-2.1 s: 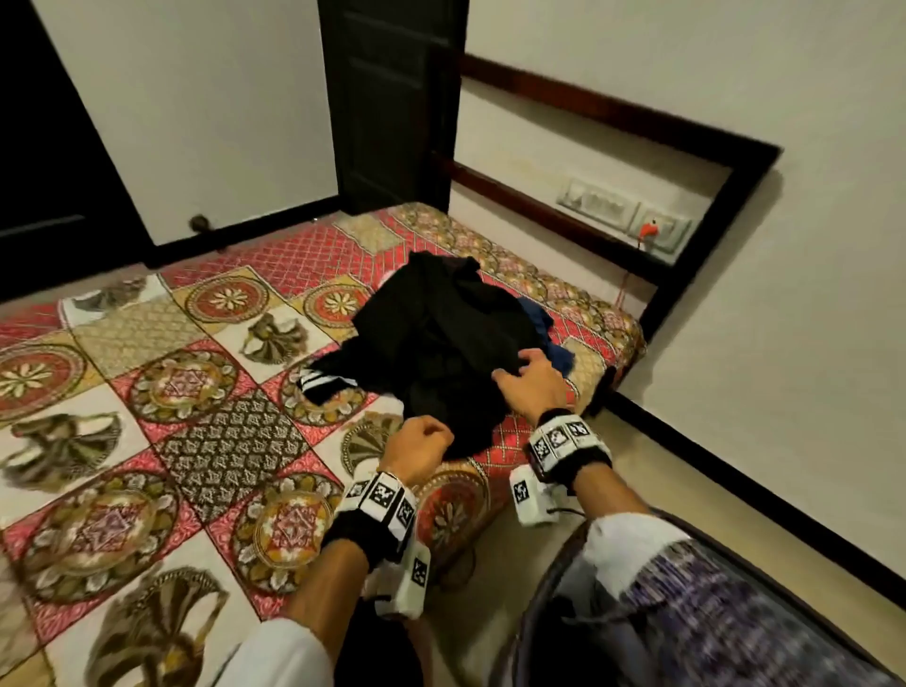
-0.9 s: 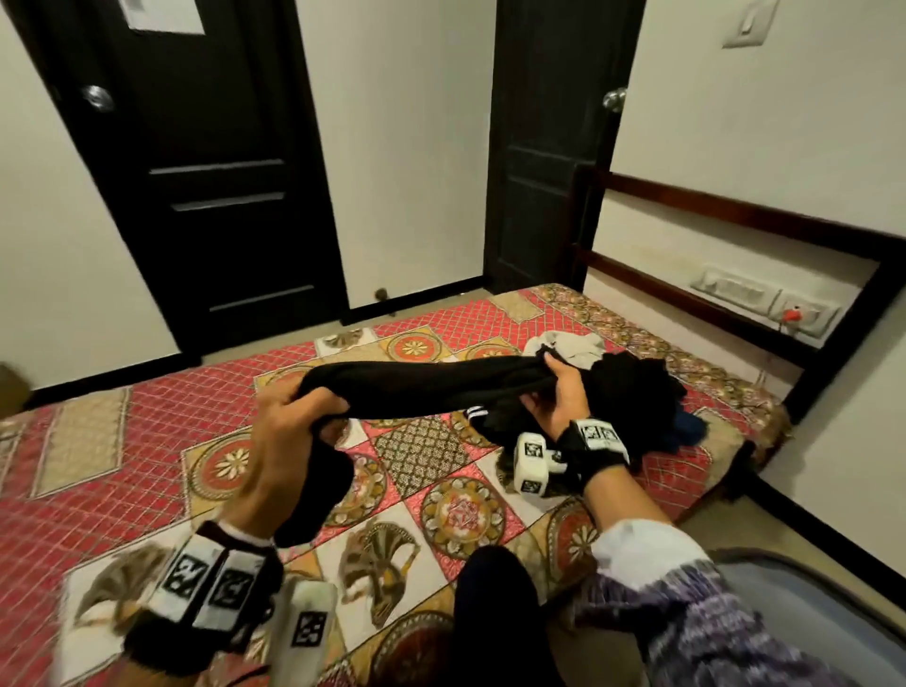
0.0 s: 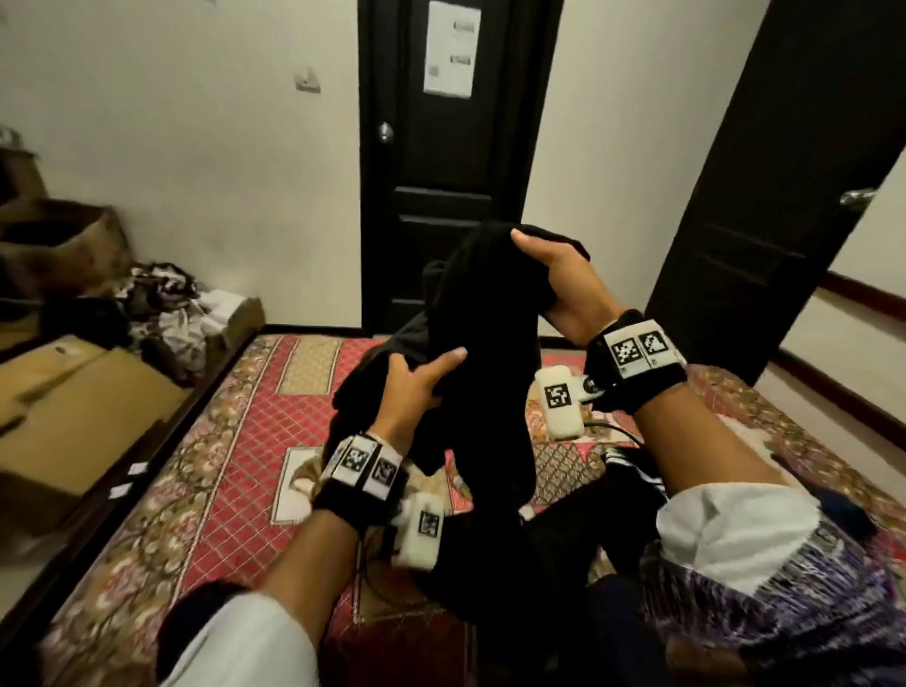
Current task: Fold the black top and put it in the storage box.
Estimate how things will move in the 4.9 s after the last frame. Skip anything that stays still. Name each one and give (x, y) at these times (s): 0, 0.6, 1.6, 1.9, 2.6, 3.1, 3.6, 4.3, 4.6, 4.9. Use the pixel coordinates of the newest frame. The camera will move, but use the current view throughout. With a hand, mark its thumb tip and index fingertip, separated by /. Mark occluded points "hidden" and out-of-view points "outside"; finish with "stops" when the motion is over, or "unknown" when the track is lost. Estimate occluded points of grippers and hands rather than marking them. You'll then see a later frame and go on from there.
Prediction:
black zip-neck top: (474, 361) (402, 480) (432, 490) (427, 497) (409, 493) (424, 487) (407, 453) (458, 447) (478, 397) (477, 417)
black garment with white stripes: (566, 538) (600, 537) (670, 450) (684, 487) (695, 482) stops
left hand: (459, 355)/(442, 346) (357, 418)/(348, 425) (456, 450)/(448, 452) (497, 472)/(496, 474) (449, 478)/(464, 471) (379, 463)/(386, 447) (336, 330)/(348, 325) (402, 325)/(409, 317) (423, 270)/(420, 225) (433, 325)/(438, 300)
right hand: (511, 239)/(486, 245) (515, 567)/(535, 510) (735, 390)/(743, 402) (731, 459)/(744, 477) (472, 503)/(481, 478) (472, 425)/(486, 445) (534, 389)/(542, 385) (516, 323)/(507, 329) (551, 252)/(553, 263) (564, 251)/(560, 257)

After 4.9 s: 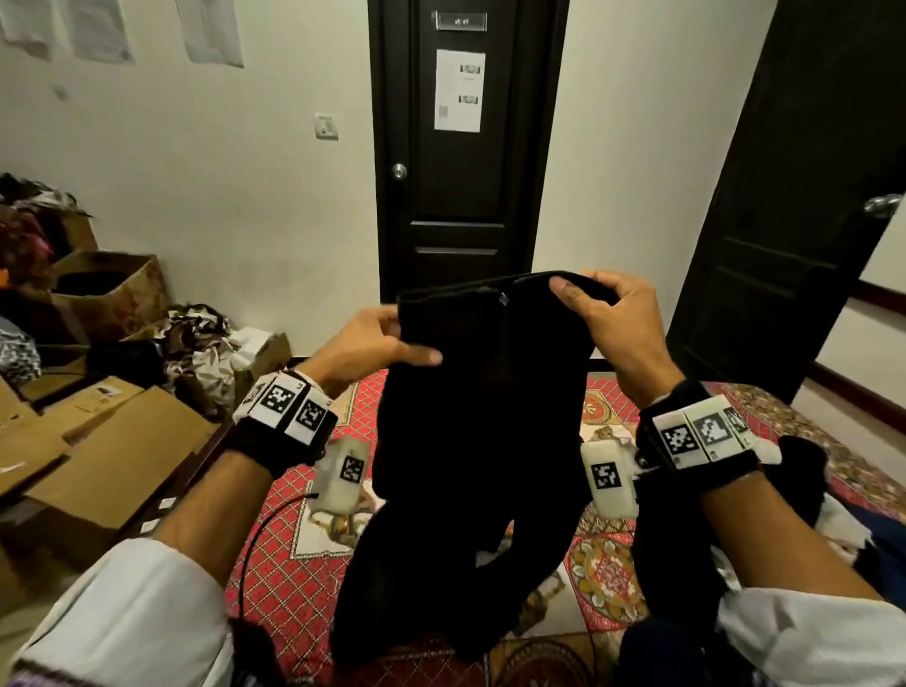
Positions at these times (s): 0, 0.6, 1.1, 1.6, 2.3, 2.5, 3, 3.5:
black zip-neck top: (478, 446) (450, 462) (436, 527) (451, 531) (459, 528) (454, 521) (472, 527) (438, 538)
left hand: (433, 357)/(438, 332) (411, 270)/(423, 282) (396, 365)/(384, 369) (452, 458)/(435, 443) (392, 473)/(396, 498) (455, 433)/(437, 443) (472, 545)/(472, 540) (450, 449)/(465, 448)
right hand: (555, 281)/(552, 286) (513, 415)/(498, 396) (469, 409)/(465, 432) (451, 411)/(439, 415) (521, 404)/(505, 404) (523, 412)/(504, 409) (504, 431)/(518, 382) (457, 537)/(471, 497)

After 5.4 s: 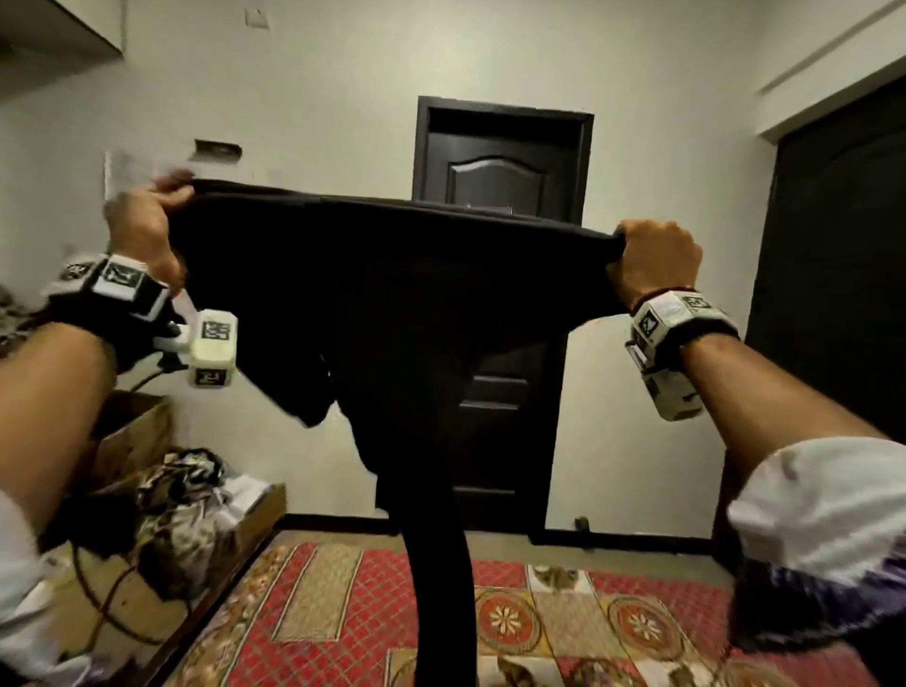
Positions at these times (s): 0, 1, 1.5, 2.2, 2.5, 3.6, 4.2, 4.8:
black zip-neck top: (411, 312) outside outside outside outside outside outside outside
left hand: (187, 198)/(193, 174) outside outside outside outside outside outside outside
right hand: (624, 263)/(619, 248) outside outside outside outside outside outside outside

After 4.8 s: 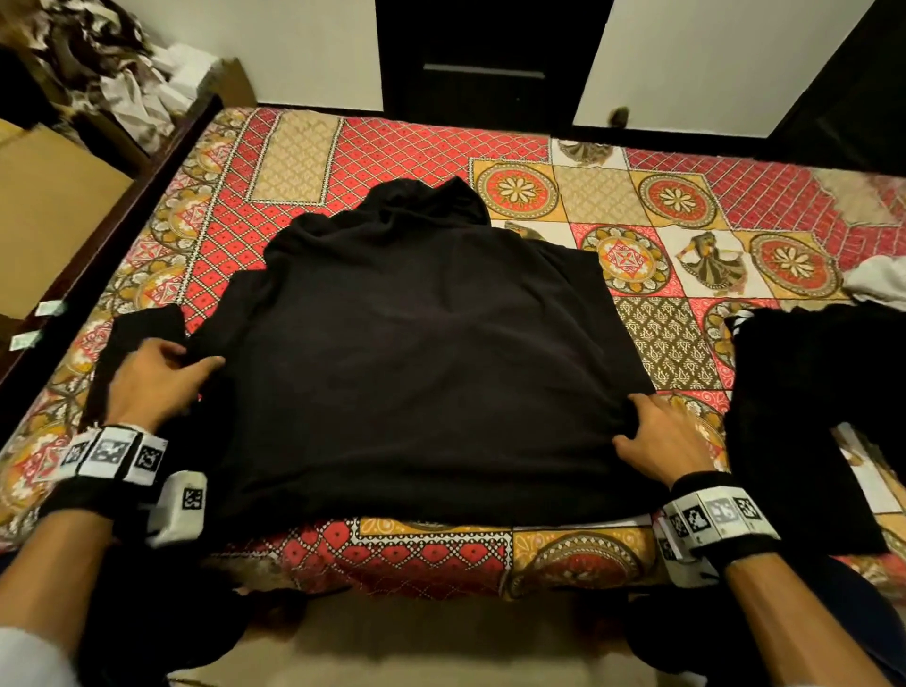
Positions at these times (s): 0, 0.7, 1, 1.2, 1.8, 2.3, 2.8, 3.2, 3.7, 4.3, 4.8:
black zip-neck top: (425, 375) (405, 375) (386, 357) (381, 352) (381, 352) (442, 377) (473, 368) (474, 368) (464, 369) (438, 369) (443, 372)
left hand: (225, 359)/(188, 363) (244, 341)/(213, 310) (267, 351)/(264, 310) (273, 341)/(265, 309) (263, 330)/(245, 301) (298, 306)/(308, 285) (402, 238)/(414, 225) (381, 224)/(378, 208) (354, 244)/(325, 219) (281, 345)/(267, 301) (303, 345)/(284, 306)
right hand: (620, 439)/(636, 399) (509, 207)/(516, 209) (453, 216)/(472, 213) (453, 188)/(462, 185) (438, 165)/(436, 148) (591, 266)/(591, 243) (616, 243)/(612, 240) (613, 259)/(615, 258) (607, 274)/(618, 281) (638, 333)/(623, 333) (659, 326)/(654, 335)

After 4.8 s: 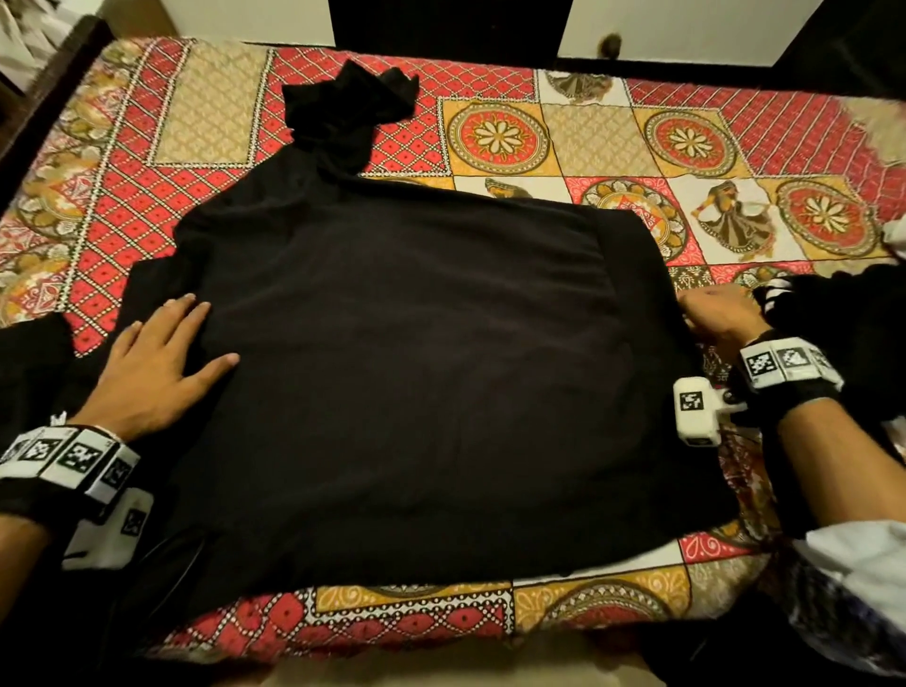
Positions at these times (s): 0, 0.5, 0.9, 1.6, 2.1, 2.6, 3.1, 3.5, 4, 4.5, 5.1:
black zip-neck top: (418, 375) (410, 372) (398, 371) (398, 371) (398, 371) (398, 371) (398, 371) (398, 371) (408, 380) (424, 375) (358, 409)
left hand: (230, 358)/(205, 307) (228, 355)/(199, 306) (243, 361)/(221, 299) (225, 271)/(186, 235) (205, 297)/(180, 252) (217, 581)/(225, 492) (170, 564)/(111, 579) (152, 553)/(111, 538) (216, 270)/(209, 233) (223, 229)/(214, 227) (79, 395)/(74, 361)
right hand: (680, 306)/(674, 318) (673, 334)/(663, 337) (646, 333)/(632, 289) (633, 281)/(620, 226) (602, 282)/(591, 226) (648, 515)/(639, 417) (622, 579)/(623, 493) (570, 550)/(566, 483) (621, 261)/(604, 236) (613, 225)/(602, 213) (763, 415)/(749, 406)

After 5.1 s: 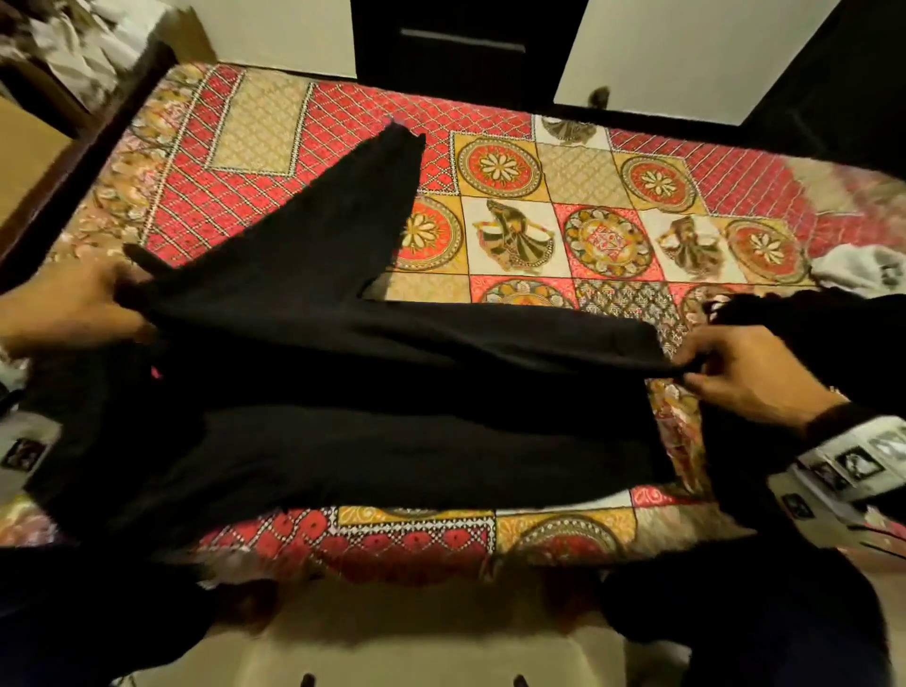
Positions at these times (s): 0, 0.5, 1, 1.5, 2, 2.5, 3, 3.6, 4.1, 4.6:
black zip-neck top: (375, 375) (370, 406) (363, 411) (349, 403) (349, 402) (336, 409) (352, 411) (355, 420) (351, 414) (359, 408)
left hand: (155, 343)/(152, 317) (157, 449)/(176, 430) (190, 452)/(184, 416) (192, 427)/(195, 409) (180, 442)/(185, 432) (171, 433)/(191, 420) (216, 436)/(231, 410) (219, 441)/(218, 435) (216, 435)/(187, 453) (227, 431)/(232, 423)
right hand: (690, 383)/(678, 374) (674, 458)/(660, 451) (604, 454)/(611, 439) (350, 319)/(352, 327) (321, 337)/(351, 346) (249, 388)/(254, 387) (198, 507)/(252, 429) (203, 502)/(201, 491) (251, 502)/(235, 468) (261, 485)/(284, 422)

